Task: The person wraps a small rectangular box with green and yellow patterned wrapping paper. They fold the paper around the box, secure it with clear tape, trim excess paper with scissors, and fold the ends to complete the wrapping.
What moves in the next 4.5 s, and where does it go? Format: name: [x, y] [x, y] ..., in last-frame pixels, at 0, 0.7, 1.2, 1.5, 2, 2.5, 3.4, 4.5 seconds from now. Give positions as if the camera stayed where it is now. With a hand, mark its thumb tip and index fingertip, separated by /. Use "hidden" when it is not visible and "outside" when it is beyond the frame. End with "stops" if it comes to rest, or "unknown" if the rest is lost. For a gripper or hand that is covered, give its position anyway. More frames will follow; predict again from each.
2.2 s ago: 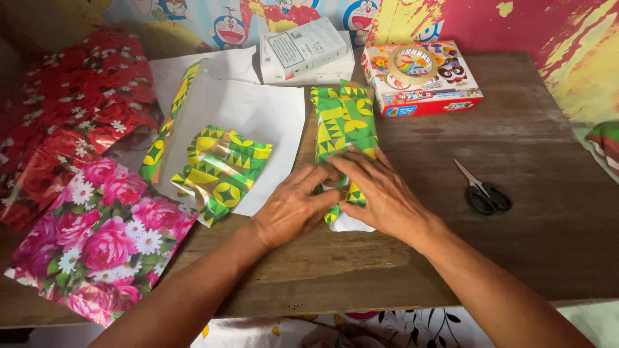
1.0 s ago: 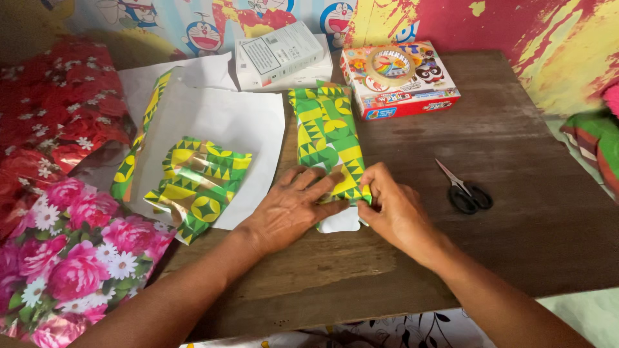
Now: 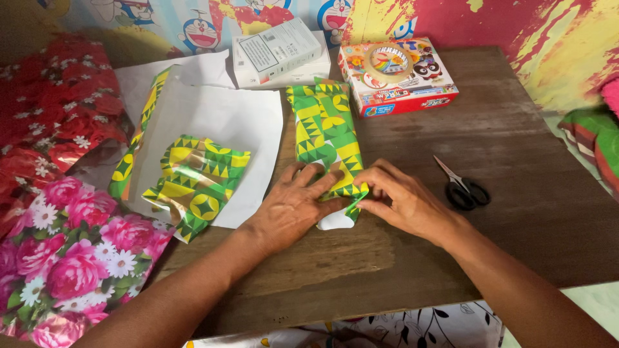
box wrapped in green and yellow paper: [327, 150] [330, 150] [328, 150] [329, 150] [326, 149] [324, 148] [326, 142] [349, 109]
left hand: [318, 209]/[349, 200] [318, 208]/[342, 193] [316, 210]/[340, 196] [315, 210]/[339, 197] [314, 208]/[340, 196] [313, 212]/[339, 197] [318, 198]/[330, 173] [312, 205]/[321, 197]
right hand: [361, 208]/[359, 184] [368, 198]/[358, 187] [351, 197]/[357, 186] [391, 201]/[372, 200] [362, 207]/[358, 198] [357, 201]/[354, 194] [351, 189]/[351, 180] [380, 154]/[397, 119]

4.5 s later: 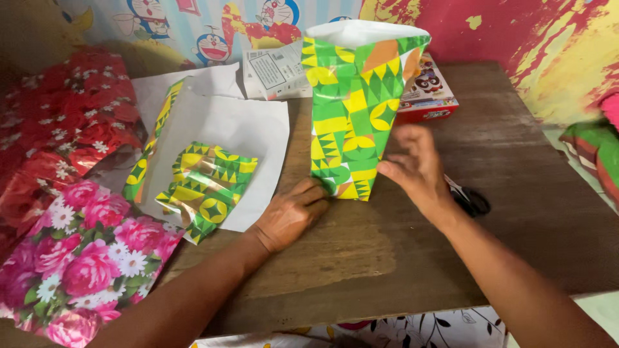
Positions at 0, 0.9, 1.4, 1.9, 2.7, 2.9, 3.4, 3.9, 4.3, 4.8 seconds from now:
left hand: [317, 213]/[325, 205] [347, 77]/[329, 64] [345, 81]/[331, 66] [352, 82]/[333, 66] [354, 87]/[330, 63] [353, 88]/[329, 64] [351, 71]/[337, 58] [340, 64]/[329, 60] [371, 97]/[341, 56] [367, 120]/[336, 65]
right hand: [383, 165]/[399, 131] [349, 155]/[350, 119] [360, 128]/[367, 82] [365, 128]/[361, 74] [399, 54]/[398, 59] [403, 47]/[402, 58] [367, 73]/[375, 57] [369, 73]/[375, 54] [379, 68]/[383, 54] [372, 71]/[392, 38]

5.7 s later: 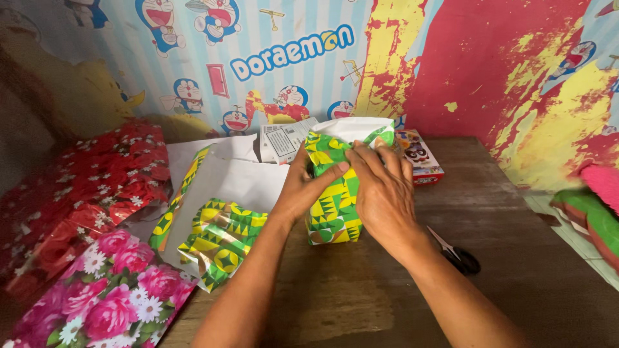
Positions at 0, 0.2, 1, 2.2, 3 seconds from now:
left hand: [345, 168]/[330, 139] [349, 171]/[329, 139] [317, 148]/[317, 147] [350, 112]/[315, 89] [320, 143]/[309, 133]
right hand: [363, 179]/[352, 150] [359, 177]/[349, 147] [351, 188]/[336, 147] stops

